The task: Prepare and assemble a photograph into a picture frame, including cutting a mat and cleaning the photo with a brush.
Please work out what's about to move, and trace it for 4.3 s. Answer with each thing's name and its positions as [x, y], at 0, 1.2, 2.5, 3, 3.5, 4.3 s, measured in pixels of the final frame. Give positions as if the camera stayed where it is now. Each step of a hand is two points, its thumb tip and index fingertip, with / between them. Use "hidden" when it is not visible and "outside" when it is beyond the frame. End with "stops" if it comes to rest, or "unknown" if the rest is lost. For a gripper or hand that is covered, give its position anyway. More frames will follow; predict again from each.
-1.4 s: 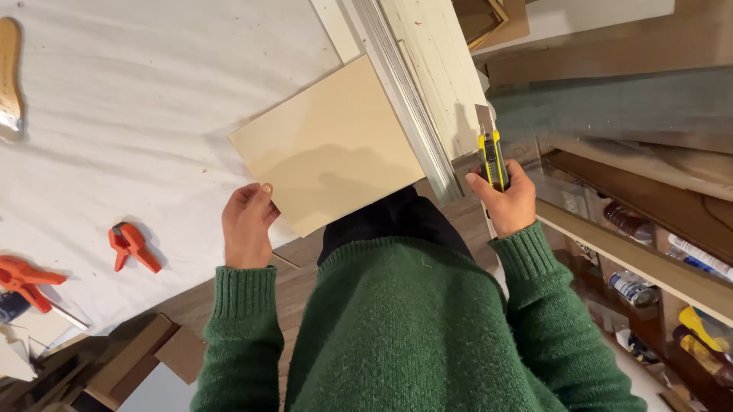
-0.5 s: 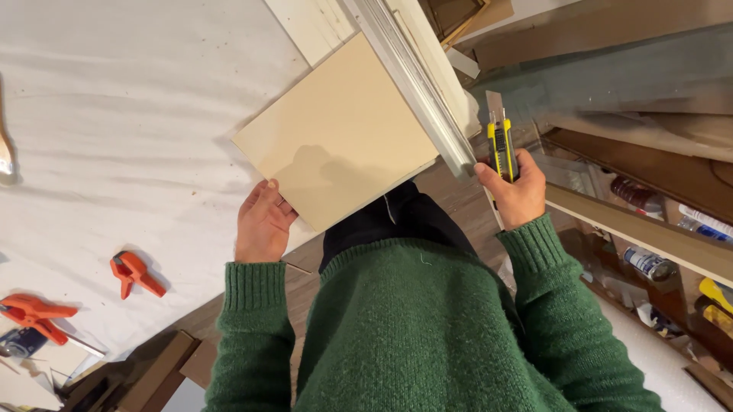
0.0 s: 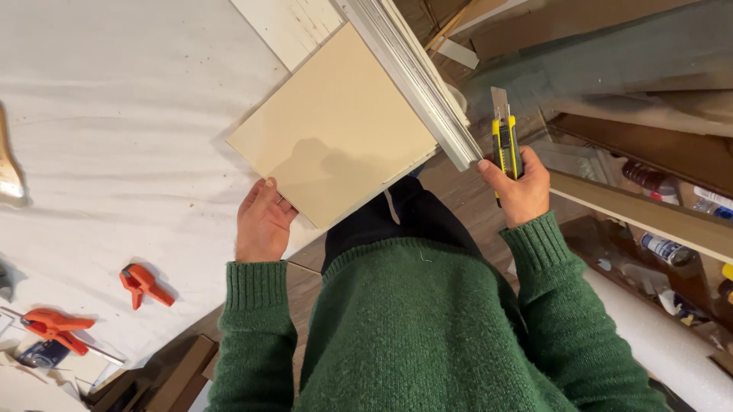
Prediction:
yellow and black utility knife: [505, 140] [482, 73] [421, 56] [438, 91] [461, 133] [469, 153]
long metal straightedge: [412, 80] [417, 90] [402, 87] [406, 95] stops
beige mat board: [332, 128] [351, 112] stops
left hand: [269, 181]/[276, 175] [435, 120]/[405, 57] [421, 115]/[383, 38] [419, 117]/[381, 43] [421, 113]/[378, 41] [421, 113]/[375, 41]
right hand: [483, 163]/[495, 161] [484, 101]/[501, 63] [434, 86]/[425, 42] [449, 122]/[444, 82] [475, 162]/[467, 126] [488, 184]/[479, 151]

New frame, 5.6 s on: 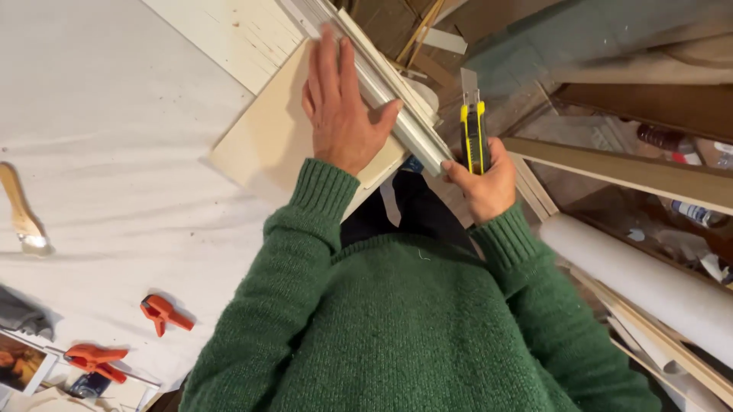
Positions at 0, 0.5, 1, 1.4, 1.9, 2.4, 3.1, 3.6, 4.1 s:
yellow and black utility knife: [474, 128] [398, 174] [460, 13] outside outside outside [422, 8] [419, 20] [429, 4]
long metal straightedge: [378, 89] [248, 118] [164, 199] [155, 202] stops
beige mat board: [304, 128] [304, 128] [304, 128] [257, 81] [256, 43] [263, 22] [274, 7] outside outside
left hand: [398, 102]/[339, 37] [266, 166]/[243, 146] [220, 216]/[191, 203] [341, 157]/[333, 128] [345, 151]/[334, 119] [341, 149]/[324, 105] [339, 146]/[320, 102] [344, 127]/[318, 99] outside
right hand: [447, 163]/[464, 150] [403, 204]/[419, 188] [432, 59]/[442, 57] outside outside [377, 10]/[393, 2] [399, 37]/[410, 36] [400, 44]/[405, 48] [440, 33]/outside

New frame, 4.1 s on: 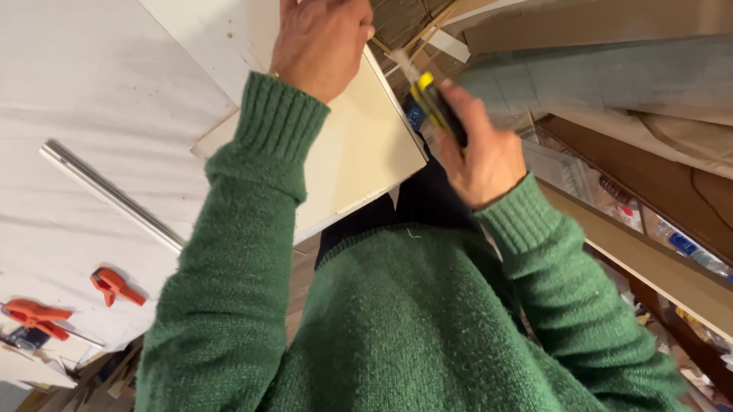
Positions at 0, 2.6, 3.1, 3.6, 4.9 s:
yellow and black utility knife: [435, 103] [537, 192] [436, 55] [444, 104] [396, 273]
beige mat board: [332, 143] hidden hidden [331, 192] [295, 301]
thin mat offcut strip: hidden [409, 86] [425, 107] [452, 150] hidden
right hand: [441, 129]/[451, 81] [536, 213]/[559, 199] [416, 104]/[426, 76] [438, 151]/[427, 119] [400, 293]/[390, 269]

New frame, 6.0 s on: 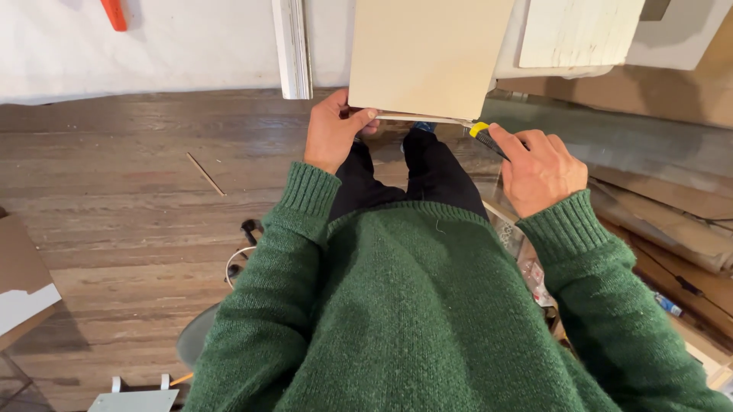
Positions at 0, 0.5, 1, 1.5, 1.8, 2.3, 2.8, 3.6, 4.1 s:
yellow and black utility knife: [487, 137] [532, 152] [522, 177] [517, 173] [516, 183] [503, 189] [540, 166] outside outside
beige mat board: [428, 51] [428, 51] [428, 51] [428, 51] [428, 51] [428, 51] outside outside outside
thin mat offcut strip: [419, 118] [401, 130] [295, 228] [185, 121] [212, 114] [212, 114] [212, 114] hidden hidden
left hand: [372, 110]/[373, 98] [354, 123]/[356, 113] [295, 246]/[290, 247] [202, 184]/[217, 188] [241, 161]/[251, 164] [386, 177]/[382, 169] [458, 102]/[457, 106] [418, 124]/[423, 125] [420, 135]/[425, 138]
right hand: [509, 161]/[493, 127] [546, 168]/[542, 144] [530, 194]/[532, 173] [526, 192]/[530, 172] [515, 193]/[524, 186] [501, 195]/[493, 209] [526, 178]/[531, 187] outside outside

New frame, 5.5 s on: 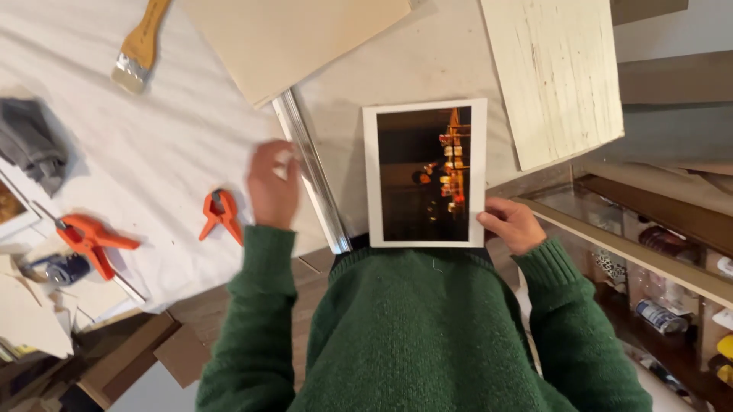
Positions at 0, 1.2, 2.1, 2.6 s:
white-bordered photograph: [425, 174] [382, 169] stops
wooden-handled brush: [140, 46] [108, 53] [525, 279] [525, 252]
left hand: [294, 158]/[293, 149] [109, 70]/[108, 52] [219, 118]/[183, 103] [226, 120]/[188, 100]
right hand: [484, 215]/[477, 207] [386, 238]/[381, 241] [521, 263]/[516, 265] [523, 257]/[525, 260]

